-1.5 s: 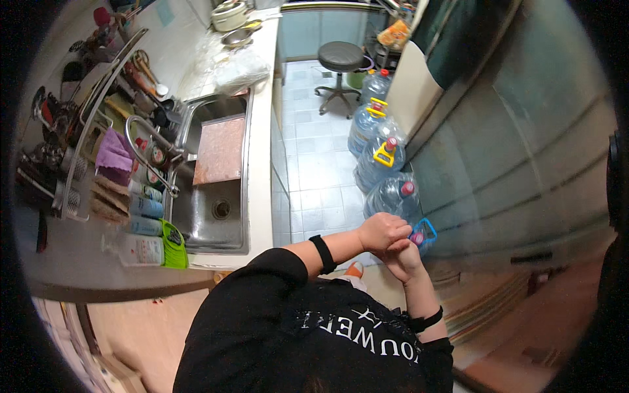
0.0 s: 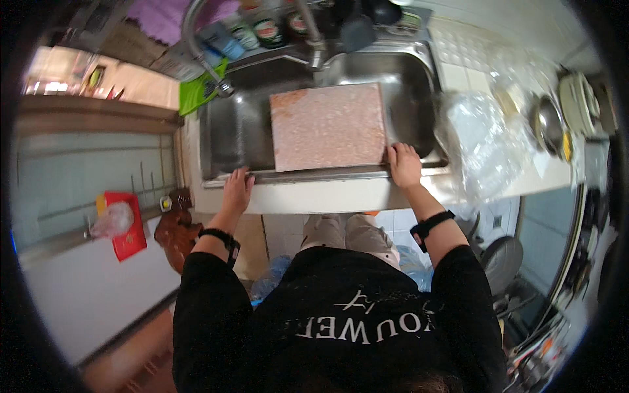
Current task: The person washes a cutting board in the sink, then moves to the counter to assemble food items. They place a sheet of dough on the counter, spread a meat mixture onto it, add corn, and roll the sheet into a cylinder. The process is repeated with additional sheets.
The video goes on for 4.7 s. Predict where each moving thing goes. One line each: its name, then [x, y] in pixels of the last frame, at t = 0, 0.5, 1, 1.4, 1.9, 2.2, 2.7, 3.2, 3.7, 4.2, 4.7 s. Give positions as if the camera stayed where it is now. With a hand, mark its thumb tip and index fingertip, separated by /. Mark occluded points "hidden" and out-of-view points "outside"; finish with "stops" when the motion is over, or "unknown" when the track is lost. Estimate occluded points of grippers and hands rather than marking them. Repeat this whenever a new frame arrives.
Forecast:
left hand: [251, 178]/[246, 169] [231, 196]/[228, 187] [259, 125]/[256, 121] [393, 62]/[386, 58] [410, 107]/[409, 103] [298, 132]/[297, 132] [253, 273]/[252, 273] [244, 261]/[243, 261] [232, 265]/[231, 264] [253, 164]/[250, 165] [244, 162]/[243, 164]
right hand: [389, 149]/[393, 148] [390, 150]/[396, 147] [395, 145]/[405, 133] [268, 261]/[259, 242] [368, 232]/[350, 220] [400, 210]/[390, 197] [399, 229]/[395, 222] [392, 233]/[389, 226] [389, 210]/[388, 204] [393, 139]/[398, 138] [381, 152]/[385, 154]

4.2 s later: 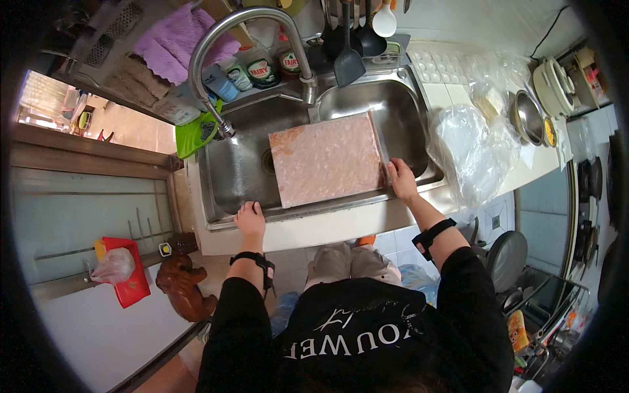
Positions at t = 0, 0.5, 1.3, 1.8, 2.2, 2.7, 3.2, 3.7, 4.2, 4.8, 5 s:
pink slab of frozen meat in plastic wrap: [326, 159] [328, 159] [325, 160] [327, 162] [328, 162] [327, 159] [345, 167] [392, 172] [381, 137] [360, 142] [348, 164]
right hand: [388, 163]/[392, 162] [378, 176]/[382, 178] [377, 153]/[378, 167] [372, 140]/[375, 149] [374, 143]/[376, 150] [365, 163]/[365, 163] [379, 178]/[381, 183] [436, 187]/[436, 184] [425, 133]/[423, 141] [379, 154]/[392, 151] [377, 182]/[381, 173]

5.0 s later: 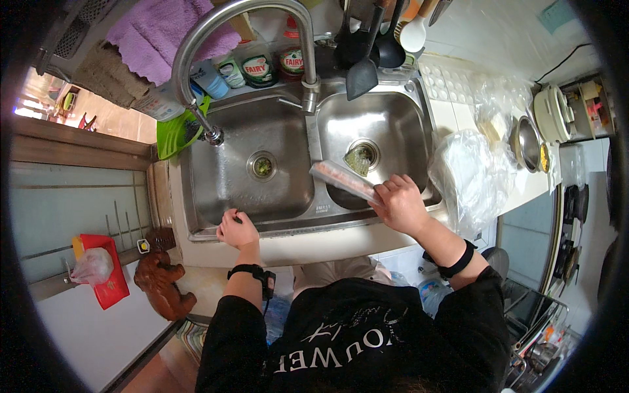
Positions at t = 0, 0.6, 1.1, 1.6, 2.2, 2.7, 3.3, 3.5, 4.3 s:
pink slab of frozen meat in plastic wrap: [347, 183] [362, 195] [374, 199] [374, 196] [375, 192] stops
left hand: [237, 214]/[235, 212] [235, 213]/[234, 212] [235, 213]/[233, 212] [233, 211]/[231, 211] [233, 213]/[231, 211] [233, 212]/[230, 211] [230, 212]/[227, 212] [229, 211]/[226, 211] [341, 217]/[335, 234]
right hand: [376, 205]/[382, 196] [394, 214]/[390, 202] [403, 227]/[398, 213] [399, 227]/[396, 211] [397, 232]/[393, 225] [395, 227]/[393, 222] [429, 200]/[430, 193] stops

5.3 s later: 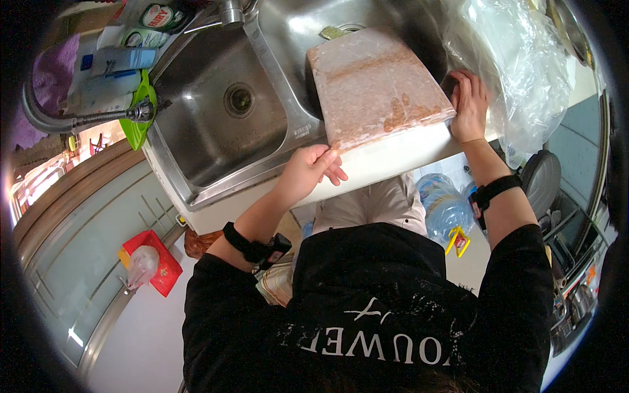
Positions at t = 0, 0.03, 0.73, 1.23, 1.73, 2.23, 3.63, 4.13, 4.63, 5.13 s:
left hand: [334, 150]/[339, 166] [334, 151]/[340, 165] [342, 129]/[344, 148] [339, 131]/[342, 150] [355, 147]/[344, 125] [347, 158]/[350, 133] [372, 139]/[376, 133] [370, 141]/[370, 132] [343, 149]/[344, 135] [369, 139]/[376, 124]

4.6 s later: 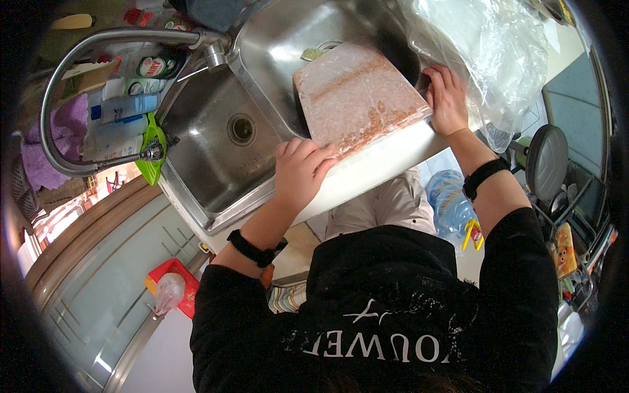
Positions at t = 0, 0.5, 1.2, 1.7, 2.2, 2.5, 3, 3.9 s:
left hand: [333, 163]/[332, 150] [356, 150]/[359, 135] [331, 160]/[324, 158] [362, 141]/[354, 140] [330, 154]/[324, 153] [345, 147]/[339, 145] [344, 151]/[340, 145] [384, 135]/[365, 130]

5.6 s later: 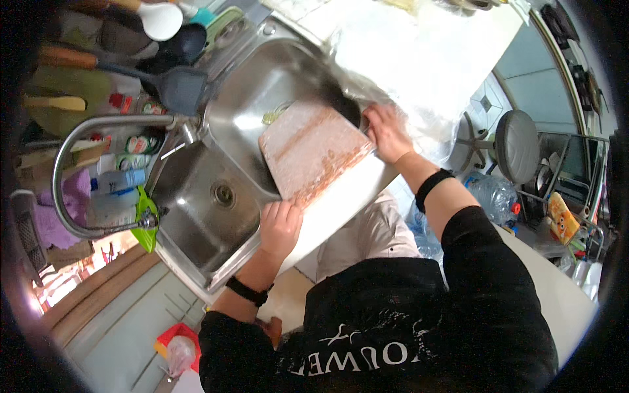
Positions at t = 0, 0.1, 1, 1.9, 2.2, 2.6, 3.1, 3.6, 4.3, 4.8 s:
left hand: [300, 208]/[299, 201] [300, 208]/[299, 201] [293, 222]/[291, 203] [286, 221]/[284, 204] [241, 213]/[238, 217] [239, 224]/[233, 215] [243, 225]/[209, 212] [190, 224]/[170, 206] [407, 101]/[401, 76] [496, 60]/[488, 47]
right hand: [372, 129]/[365, 113] [371, 129]/[365, 113] [372, 125]/[366, 111] [365, 130]/[359, 113] [351, 131]/[347, 111] [354, 123]/[342, 110] [343, 171]/[330, 155] [365, 174]/[360, 171] [475, 190]/[473, 191] [507, 133]/[505, 132]

